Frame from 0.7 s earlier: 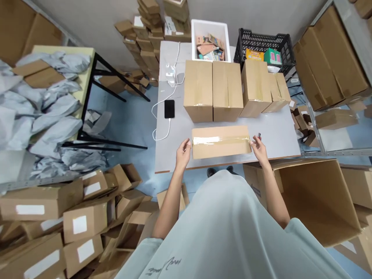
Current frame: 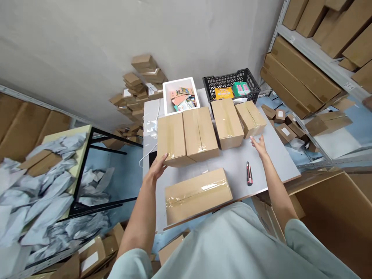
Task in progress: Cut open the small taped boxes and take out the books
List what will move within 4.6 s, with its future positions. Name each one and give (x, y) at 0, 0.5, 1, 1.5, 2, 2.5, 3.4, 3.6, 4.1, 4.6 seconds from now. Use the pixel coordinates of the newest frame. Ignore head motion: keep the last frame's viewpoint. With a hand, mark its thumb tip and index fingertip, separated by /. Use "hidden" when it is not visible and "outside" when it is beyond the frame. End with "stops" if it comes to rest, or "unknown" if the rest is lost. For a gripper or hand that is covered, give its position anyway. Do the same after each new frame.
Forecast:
narrow taped cardboard box: (198, 196) (198, 196) (198, 196) (198, 196) (199, 192) (199, 193) (197, 191) (198, 190) stops
large taped cardboard box: (173, 139) (189, 133) (194, 131) stops
large taped cardboard box: (201, 134) (216, 126) (221, 125) (219, 122) stops
tall taped cardboard box: (227, 122) (240, 116) (245, 115) (242, 112) stops
small taped cardboard box: (251, 118) (258, 116) (264, 112) stops
red and black utility knife: (249, 174) (249, 174) (249, 174) (248, 170) (224, 165) (174, 203) (165, 210) (169, 207) (222, 185) (235, 177)
left hand: (169, 152)/(167, 151) (188, 149)/(185, 149) (194, 146)/(184, 145) (190, 186)/(180, 172) (181, 215)/(176, 186) (184, 210)/(176, 186) (182, 211)/(178, 187) (180, 211)/(177, 187) (178, 210)/(176, 187) (184, 202)/(175, 186)
right hand: (249, 136)/(259, 130) (262, 124)/(266, 125) (256, 141)/(262, 139) (247, 170)/(249, 167) (226, 168)/(226, 157) (185, 200)/(177, 194) (172, 208)/(172, 202) (177, 205)/(179, 199) (232, 183)/(222, 181) (247, 176)/(232, 176)

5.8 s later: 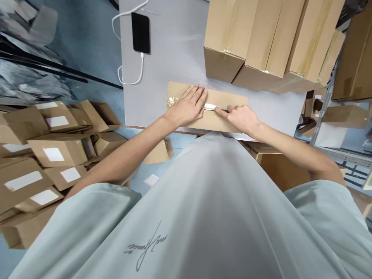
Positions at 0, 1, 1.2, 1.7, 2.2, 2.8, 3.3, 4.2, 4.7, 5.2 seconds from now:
narrow taped cardboard box: (208, 107) (216, 112) (211, 112) (204, 114) (241, 117) (238, 114) (238, 115) (235, 115) (239, 114) (240, 112)
red and black utility knife: (224, 111) (272, 119) (256, 124) (248, 121) (281, 112) (223, 129) (218, 129) (261, 135) (276, 140) (270, 131)
left hand: (204, 111)/(209, 90) (197, 106)/(191, 89) (181, 104)/(165, 92) (156, 102)/(158, 101) (211, 107)/(212, 105) (215, 105)/(218, 96) (216, 106)/(219, 98) (217, 98)/(218, 89) (263, 127)/(266, 120) (263, 127)/(268, 117)
right hand: (231, 115)/(216, 108) (265, 124)/(270, 120) (249, 116)/(254, 120) (246, 114)/(245, 116) (274, 113)/(278, 113) (219, 135)/(226, 119) (216, 136)/(221, 120) (255, 143)/(266, 128) (273, 144)/(278, 133) (268, 136)/(272, 123)

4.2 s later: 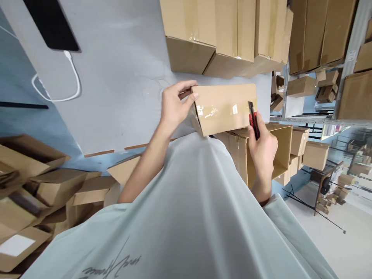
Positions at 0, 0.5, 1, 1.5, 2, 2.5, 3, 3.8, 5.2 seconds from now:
narrow taped cardboard box: (224, 109) (227, 106) (226, 103) (225, 106) (224, 105) (240, 106) (190, 112) (205, 108) (204, 106)
red and black utility knife: (253, 121) (262, 122) (255, 115) (255, 116) (264, 118) (274, 120) (233, 109) (257, 90) (187, 112)
left hand: (201, 94)/(198, 84) (251, 113)/(251, 106) (249, 113)/(251, 103) (250, 113)/(251, 103) (251, 113)/(252, 104) (232, 106)/(231, 86) (147, 110)/(135, 105) (165, 106)/(162, 99) (184, 126)/(174, 100)
right hand: (251, 130)/(255, 113) (261, 126)/(262, 115) (255, 120)/(255, 107) (255, 122)/(255, 109) (256, 118)/(256, 102) (272, 122)/(272, 110) (230, 105)/(230, 108) (252, 97)/(254, 90) (201, 113)/(183, 107)

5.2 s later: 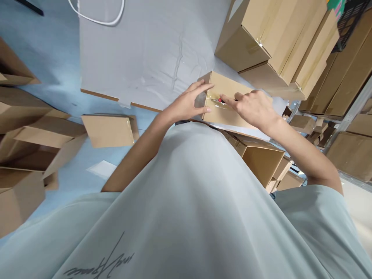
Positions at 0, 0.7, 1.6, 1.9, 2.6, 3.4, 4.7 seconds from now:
narrow taped cardboard box: (232, 102) (238, 104) (218, 104) (240, 110) (243, 104) (245, 103) (237, 98)
red and black utility knife: (224, 101) (271, 120) (253, 116) (280, 112) (264, 108) (228, 99) (269, 120)
left hand: (212, 111)/(214, 85) (225, 111)/(217, 85) (199, 99)/(180, 72) unknown
right hand: (237, 107)/(222, 94) (277, 126)/(267, 115) (254, 112)/(245, 115) (275, 114)/(274, 111) unknown

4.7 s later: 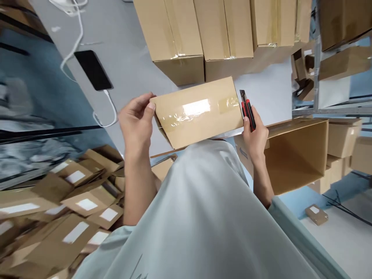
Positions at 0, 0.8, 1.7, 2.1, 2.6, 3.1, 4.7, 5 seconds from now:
narrow taped cardboard box: (198, 113) (203, 110) (204, 112) (189, 116) (179, 120) (205, 111) (202, 118) (199, 120)
red and black utility knife: (248, 111) (239, 119) (243, 134) (249, 102) (232, 104) (252, 96) (249, 108) (250, 109)
left hand: (160, 102)/(156, 94) (236, 110)/(235, 101) (228, 108)/(228, 99) (161, 121)/(132, 108) (118, 131)/(128, 131) (161, 116)/(166, 116) (164, 136)/(160, 135) (169, 141)/(149, 132)
right hand: (248, 118)/(250, 103) (248, 124)/(245, 111) (255, 146)/(252, 130) (246, 108)/(246, 110) (224, 105)/(228, 107) (243, 104)/(249, 104) (241, 107)/(245, 105) (229, 112)/(226, 97)

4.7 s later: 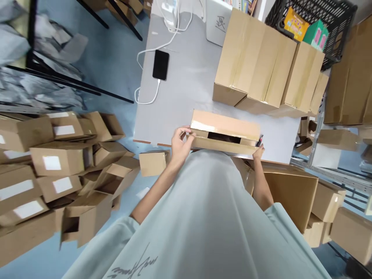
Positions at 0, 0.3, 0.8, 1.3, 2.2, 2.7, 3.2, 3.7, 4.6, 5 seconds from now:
pink illustrated book pack: hidden hidden (238, 134) (238, 134) (238, 134) (238, 134) (244, 134) (237, 134) (245, 124) (228, 123)
left hand: (193, 134)/(190, 132) (192, 139)/(180, 126) (192, 149)/(180, 127) (198, 152)/(185, 125) (212, 145)/(213, 130) (210, 141)/(214, 131) (247, 136)/(243, 137) (241, 137)/(238, 136) (232, 122)/(229, 117) (208, 131)/(209, 128)
right hand: (256, 138)/(258, 138) (248, 138)/(250, 127) (251, 116)/(252, 120) unknown

